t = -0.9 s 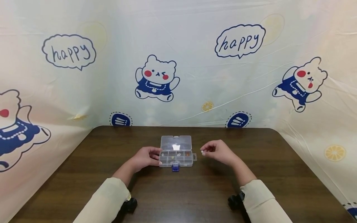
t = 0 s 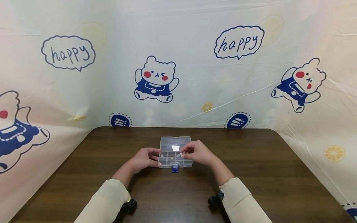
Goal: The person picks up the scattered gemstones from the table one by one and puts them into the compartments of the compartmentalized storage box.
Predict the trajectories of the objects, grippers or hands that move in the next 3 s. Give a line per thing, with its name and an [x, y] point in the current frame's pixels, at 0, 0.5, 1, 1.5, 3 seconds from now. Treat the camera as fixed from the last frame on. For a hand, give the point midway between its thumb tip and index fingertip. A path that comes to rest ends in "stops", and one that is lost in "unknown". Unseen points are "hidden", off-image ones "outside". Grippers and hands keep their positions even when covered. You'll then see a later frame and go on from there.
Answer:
small pale gemstone: [181, 155] [173, 157] [167, 160] [165, 162] hidden
right hand: [176, 156] [167, 158] [161, 161] [158, 162] [165, 160]

